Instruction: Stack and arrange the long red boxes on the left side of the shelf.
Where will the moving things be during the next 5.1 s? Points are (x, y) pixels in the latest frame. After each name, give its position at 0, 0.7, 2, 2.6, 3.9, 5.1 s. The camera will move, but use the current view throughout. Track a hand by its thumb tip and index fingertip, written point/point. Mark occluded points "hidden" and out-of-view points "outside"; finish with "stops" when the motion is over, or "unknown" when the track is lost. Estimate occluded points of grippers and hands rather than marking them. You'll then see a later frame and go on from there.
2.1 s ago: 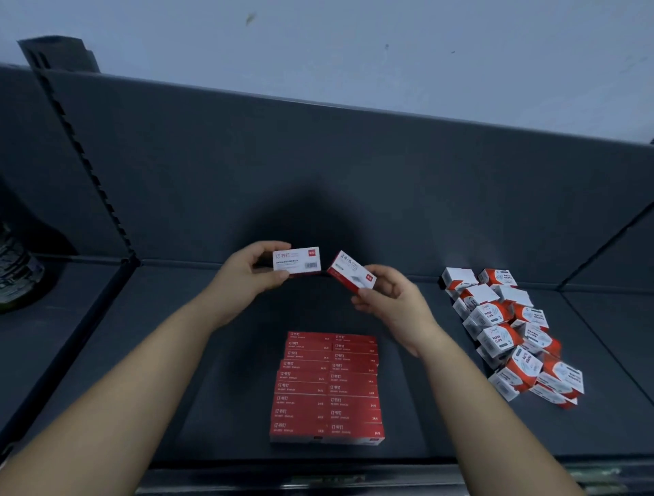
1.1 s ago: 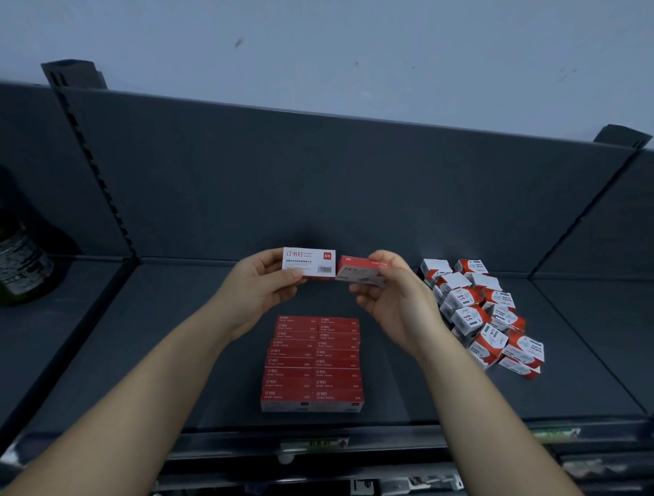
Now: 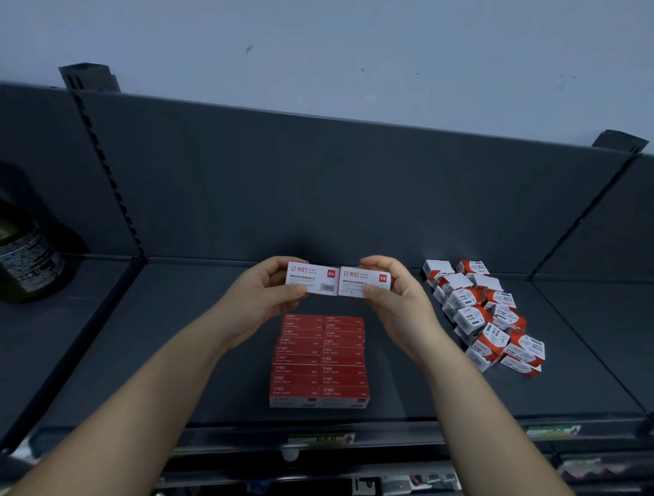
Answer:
red and white staple box: (313, 278) (313, 286) (312, 306) (302, 306) (298, 311) (303, 315)
red and white staple box: (365, 282) (363, 291) (338, 312) stops
left hand: (304, 289)/(309, 267) (306, 292)/(309, 275) (303, 299)/(312, 311) (278, 309)/(303, 308) (264, 306)/(274, 301) (318, 411)/(309, 331)
right hand: (361, 289)/(357, 265) (358, 293)/(360, 272) (339, 315)/(328, 308) (361, 322)/(371, 305) (357, 321)/(363, 306) (331, 409)/(327, 339)

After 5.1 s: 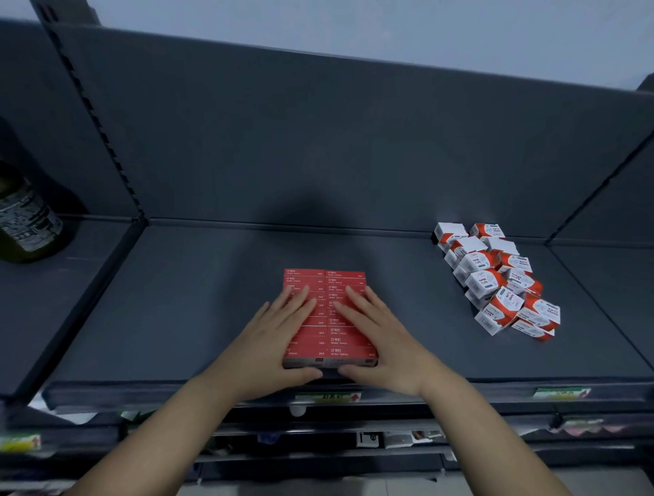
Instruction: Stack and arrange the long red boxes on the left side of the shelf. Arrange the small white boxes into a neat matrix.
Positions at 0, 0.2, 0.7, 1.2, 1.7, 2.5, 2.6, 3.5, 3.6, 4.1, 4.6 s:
left hand: (325, 370)/(315, 292) (321, 365)/(313, 293) (326, 359)/(315, 288) (325, 282)/(320, 252) (323, 280)/(326, 265) (276, 278)/(297, 266) (275, 281)/(286, 264) (308, 276)/(305, 236) (314, 278)/(309, 238) (371, 297)/(367, 253) (518, 320)/(500, 271)
right hand: (338, 369)/(334, 301) (340, 370)/(331, 305) (335, 363)/(336, 295) (329, 285)/(333, 258) (330, 286)/(327, 268) (368, 291)/(363, 272) (366, 291)/(362, 272) (379, 284)/(385, 249) (383, 287)/(390, 251) (444, 309)/(454, 267) (556, 322)/(553, 279)

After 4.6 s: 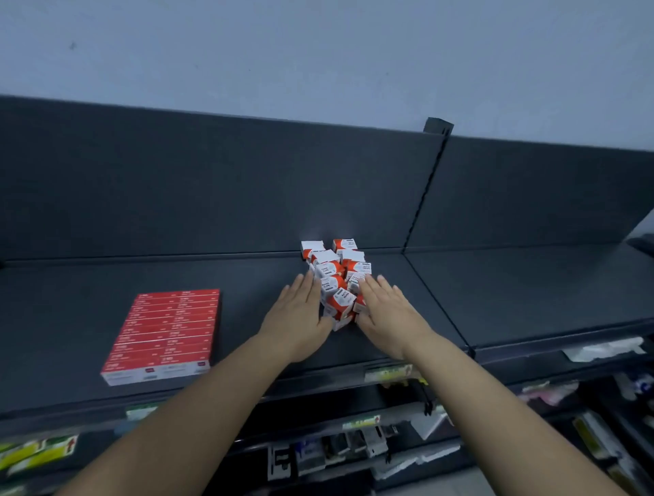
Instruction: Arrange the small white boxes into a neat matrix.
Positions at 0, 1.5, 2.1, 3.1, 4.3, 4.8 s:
white and orange paper clip box: (341, 303) (347, 303) (366, 283) (359, 279) (358, 293) (339, 332)
white and orange paper clip box: hidden (377, 299) (401, 279) (406, 281) (399, 283) (376, 322)
left hand: (326, 310)/(317, 272) (340, 314)/(349, 293) (372, 302)/(364, 272) (358, 279)/(366, 260) (365, 284)/(360, 279) (349, 341)/(339, 326)
right hand: (359, 307)/(362, 274) (377, 313)/(377, 291) (398, 297)/(398, 272) (410, 287)/(395, 262) (395, 276)/(390, 268) (363, 331)/(357, 312)

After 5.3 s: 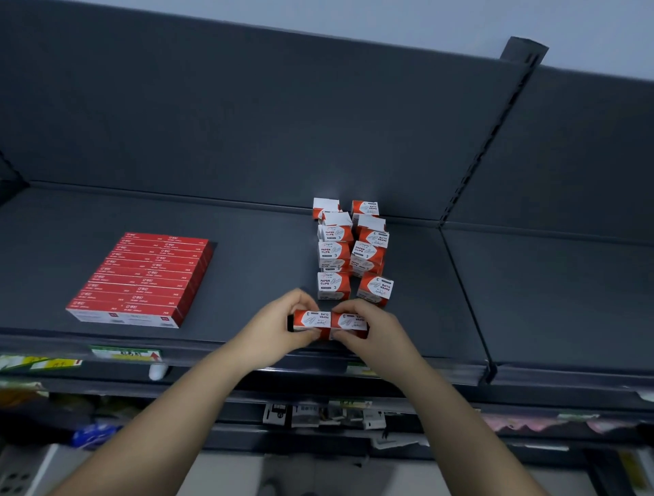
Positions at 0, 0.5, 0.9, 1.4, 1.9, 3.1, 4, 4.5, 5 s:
white and orange paper clip box: (333, 285) (333, 285) (333, 285) (334, 283) (340, 267) (403, 269) (415, 270) (410, 300) (400, 326)
white and orange paper clip box: (375, 289) (375, 289) (375, 289) (376, 287) (385, 276) (450, 284) (464, 278) (452, 305) (438, 327)
left hand: (317, 336)/(317, 315) (322, 340)/(324, 319) (322, 340)/(323, 318) (326, 295)/(323, 274) (328, 288)/(331, 259) (390, 289)/(394, 245) (404, 289)/(404, 251) (412, 310)/(404, 282) (373, 336)/(377, 295)
right hand: (333, 333)/(331, 312) (325, 336)/(323, 314) (324, 336)/(321, 311) (375, 298)/(383, 278) (389, 292)/(396, 266) (434, 270)/(417, 242) (451, 266)/(438, 248) (425, 311)/(422, 286) (414, 336)/(410, 319)

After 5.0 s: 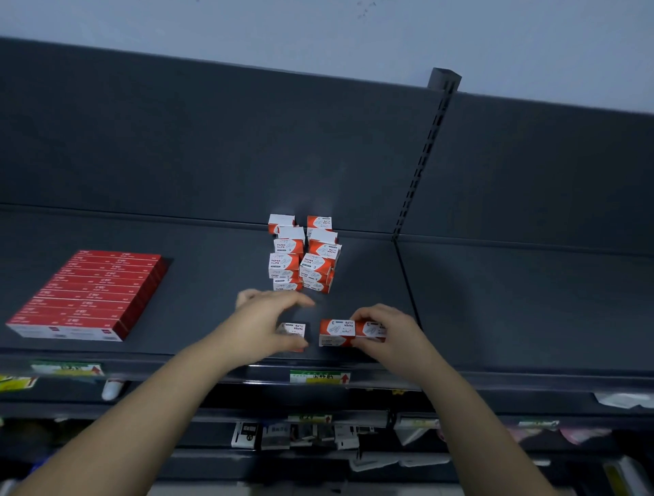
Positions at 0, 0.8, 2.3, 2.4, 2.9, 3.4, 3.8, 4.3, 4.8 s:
white and orange paper clip box: (284, 265) (284, 265) (284, 265) (284, 265) (284, 265) (284, 262) (282, 257) (275, 246) (262, 270)
white and orange paper clip box: (317, 267) (317, 267) (317, 267) (317, 267) (317, 267) (316, 265) (315, 259) (314, 249) (300, 270)
left hand: (310, 342)/(315, 303) (281, 350)/(289, 325) (283, 348)/(291, 324) (283, 347)/(292, 325) (274, 308)/(279, 279) (284, 276)/(282, 250) (276, 274)/(281, 243) (273, 265)/(275, 231) (264, 274)/(270, 256)
right hand: (352, 341)/(348, 325) (339, 347)/(336, 324) (341, 347)/(335, 322) (343, 347)/(336, 322) (356, 293)/(355, 277) (313, 273)/(326, 254) (314, 273)/(323, 247) (319, 258)/(325, 235) (299, 275)/(297, 252)

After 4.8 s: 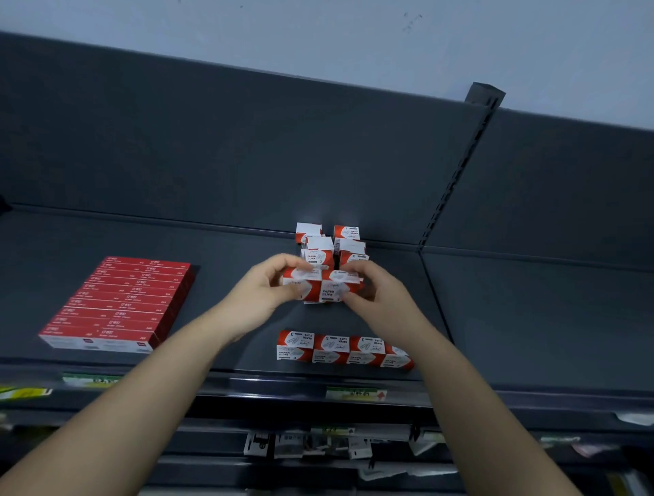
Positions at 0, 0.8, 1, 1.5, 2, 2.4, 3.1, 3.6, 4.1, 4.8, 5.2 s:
white and orange paper clip box: (302, 284) (298, 319) stops
white and orange paper clip box: (341, 285) (332, 319) (332, 322) (332, 326) (332, 326) (333, 325) (333, 325) (333, 325) (333, 325) hidden hidden
white and orange paper clip box: (317, 293) (317, 293) (317, 293) (317, 293) (317, 293) (318, 288) (326, 269) (352, 264) (372, 280) (369, 320) (367, 325)
white and orange paper clip box: (348, 292) (348, 292) (348, 292) (348, 292) (348, 292) (350, 288) (362, 269) (394, 265) (413, 281) (404, 322) (402, 325)
left hand: (305, 289)/(311, 270) (290, 313)/(303, 311) (293, 318)/(304, 315) (300, 363)/(311, 316) (307, 363)/(313, 313) (310, 295)/(309, 276) (318, 287)/(321, 260) (348, 284)/(350, 252) (370, 279)/(373, 265) (376, 322)/(380, 309) (367, 322)/(380, 315)
right hand: (341, 290)/(339, 267) (336, 311)/(328, 308) (329, 316)/(327, 315) (322, 355)/(320, 312) (319, 355)/(319, 310) (353, 295)/(359, 276) (363, 286)/(363, 256) (395, 284)/(395, 250) (414, 283)/(416, 263) (393, 324)/(389, 309) (393, 328)/(385, 315)

